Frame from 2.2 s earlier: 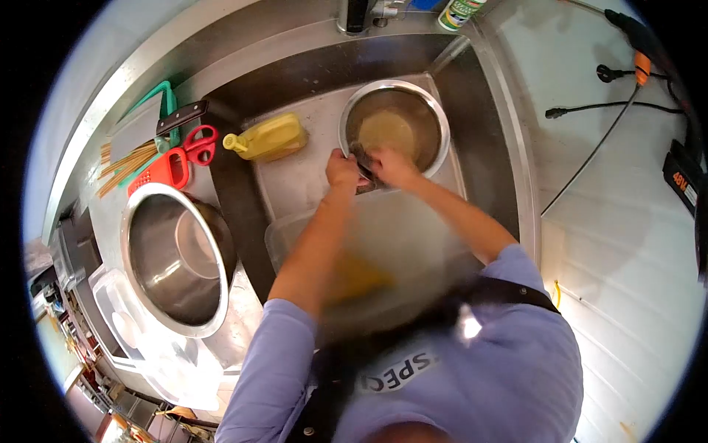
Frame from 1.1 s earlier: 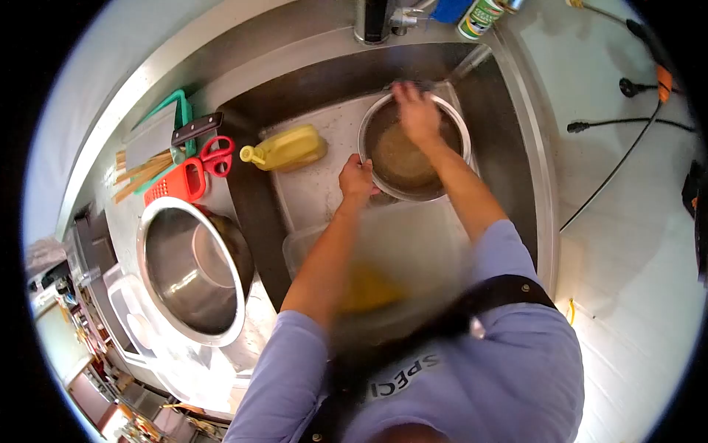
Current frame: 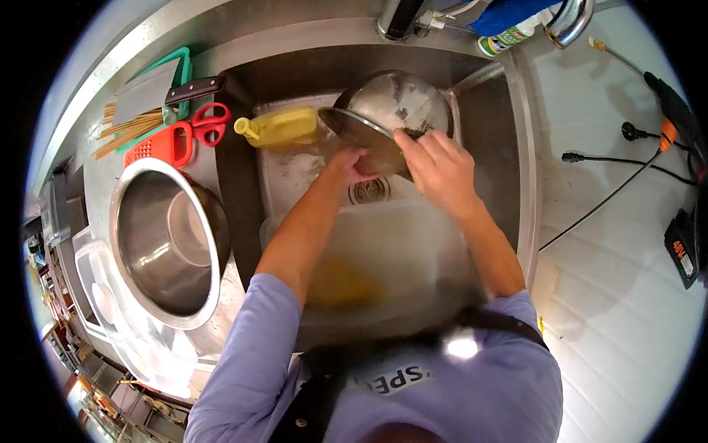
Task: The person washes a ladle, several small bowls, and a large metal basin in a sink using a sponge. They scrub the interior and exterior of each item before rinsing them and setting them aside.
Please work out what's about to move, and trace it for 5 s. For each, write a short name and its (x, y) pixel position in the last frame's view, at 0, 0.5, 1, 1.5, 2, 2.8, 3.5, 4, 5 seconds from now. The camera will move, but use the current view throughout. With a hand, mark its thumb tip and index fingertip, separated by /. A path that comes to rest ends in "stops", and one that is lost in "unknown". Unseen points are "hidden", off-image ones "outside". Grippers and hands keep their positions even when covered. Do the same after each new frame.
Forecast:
small stainless steel basin: (389, 120) (403, 142) (397, 188) (358, 274) (353, 320) (344, 289) (368, 265) (372, 276) (353, 296)
steel wool scrubber: (415, 134) (435, 197) (469, 202) (463, 234) (453, 257) stops
yellow sponge cloth: (345, 284) (345, 284) (345, 284) (345, 284) (327, 283) (353, 214) (373, 231) (350, 305) hidden
left hand: (368, 147)/(367, 145) (378, 132)/(377, 132) (341, 164)/(337, 150) (300, 266)/(293, 265) (312, 328)/(317, 334) (326, 275)/(315, 253) (323, 285)/(315, 266) (323, 286)/(315, 272) (343, 320)/(343, 302)
right hand: (415, 154)/(403, 136) (439, 221)/(426, 209) (466, 194)/(469, 174) (462, 240)/(467, 224) (358, 289)/(352, 279) (355, 213)/(351, 206) (359, 260)/(351, 242) (337, 314)/(335, 305) (351, 358)/(354, 340)

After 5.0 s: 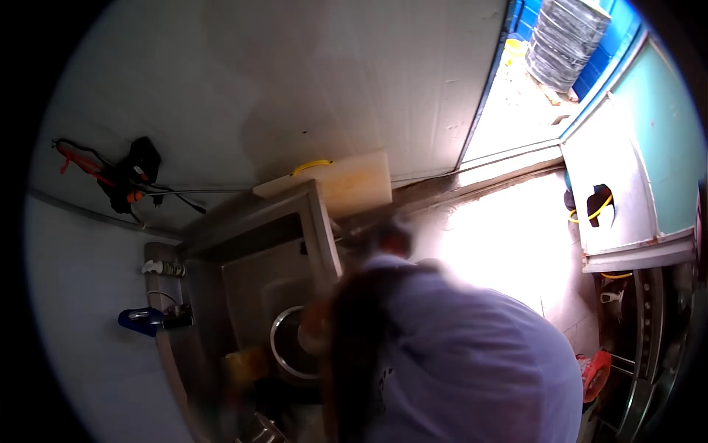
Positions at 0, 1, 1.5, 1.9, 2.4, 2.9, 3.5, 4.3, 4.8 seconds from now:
small stainless steel basin: (297, 343) (310, 356) (289, 345) (305, 328) (304, 340) (275, 342) (281, 355) (289, 365) (281, 355)
left hand: (320, 349)/(313, 346) (297, 364)/(297, 363) (283, 372)/(285, 369) (316, 353)/(319, 349) (294, 356)/(303, 345) (275, 378)/(280, 362) (280, 384)/(288, 376) (293, 401)/(301, 393) (281, 380)/(290, 372)
right hand: (310, 356)/(302, 352) (312, 351)/(289, 348) (273, 339)/(281, 327) (273, 335)/(279, 324) (270, 345)/(277, 332) (245, 305)/(257, 313) (294, 256)/(293, 252) (321, 327)/(312, 329) (260, 317)/(269, 317)

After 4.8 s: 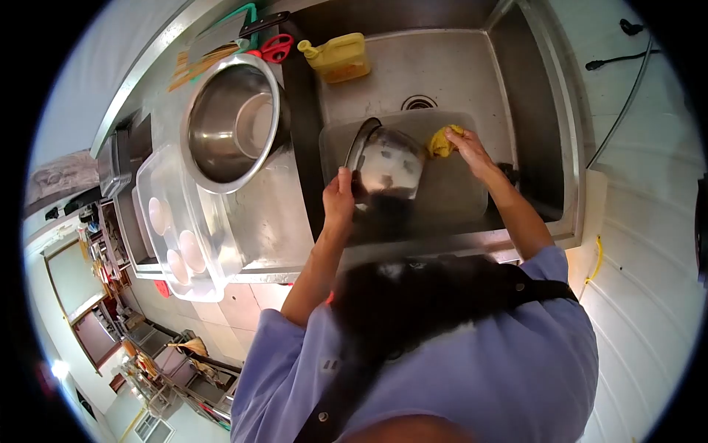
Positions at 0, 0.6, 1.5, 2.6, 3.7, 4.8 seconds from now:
small stainless steel basin: (387, 168) (394, 177) (392, 180) (391, 196) (413, 174) (396, 126)
yellow sponge cloth: (444, 141) (395, 132) (429, 156) (409, 148) hidden (466, 164)
left hand: (343, 166)/(358, 179) (363, 179)/(365, 193) (358, 217)/(368, 205) (392, 168)/(392, 160) (387, 165)/(384, 173) (334, 152)/(354, 141)
right hand: (447, 129)/(440, 137) (395, 133)/(389, 135) (425, 157)/(424, 152) (387, 170)/(384, 149) (429, 138)/(426, 129) (473, 142)/(469, 136)

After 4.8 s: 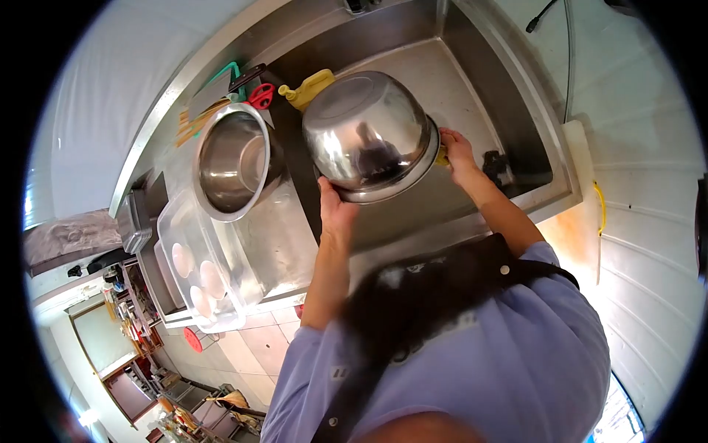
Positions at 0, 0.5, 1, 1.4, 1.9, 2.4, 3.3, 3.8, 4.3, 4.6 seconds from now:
small stainless steel basin: (370, 136) (383, 158) (391, 165) (398, 168) (378, 175) (372, 178) (381, 182) (378, 183) (381, 185) (393, 182)
yellow sponge cloth: (442, 155) (418, 167) (414, 171) (411, 173) (410, 182) hidden hidden hidden (434, 169) (377, 150)
left hand: (322, 169)/(337, 157) (361, 192)/(369, 197) (361, 187)/(357, 188) (373, 196)/(366, 188) (359, 203)/(353, 197) (343, 201)/(330, 194) (350, 188)/(337, 176) (341, 184)/(336, 174) (342, 179)/(337, 173) (362, 178)/(353, 171)
right hand: (442, 132)/(438, 129) (407, 143)/(404, 145) (366, 205)/(362, 201) (417, 185)/(411, 178) (421, 189)/(414, 184) (400, 220)/(393, 216) (409, 232)/(407, 217) (405, 174)/(399, 166) (425, 159)/(426, 157) (381, 145)/(381, 140)

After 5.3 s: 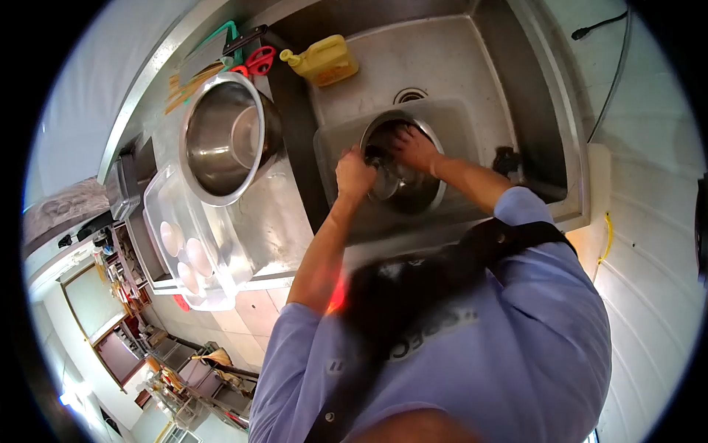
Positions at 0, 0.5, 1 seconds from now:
small stainless steel basin: (402, 164) (392, 151) (394, 148)
yellow sponge cloth: (405, 167) (417, 189) (425, 175)
left hand: (366, 167)/(362, 144) (374, 165)/(375, 136) (374, 184)/(348, 155)
right hand: (405, 160)/(396, 151) (423, 171)/(419, 161) (426, 175)/(424, 170)

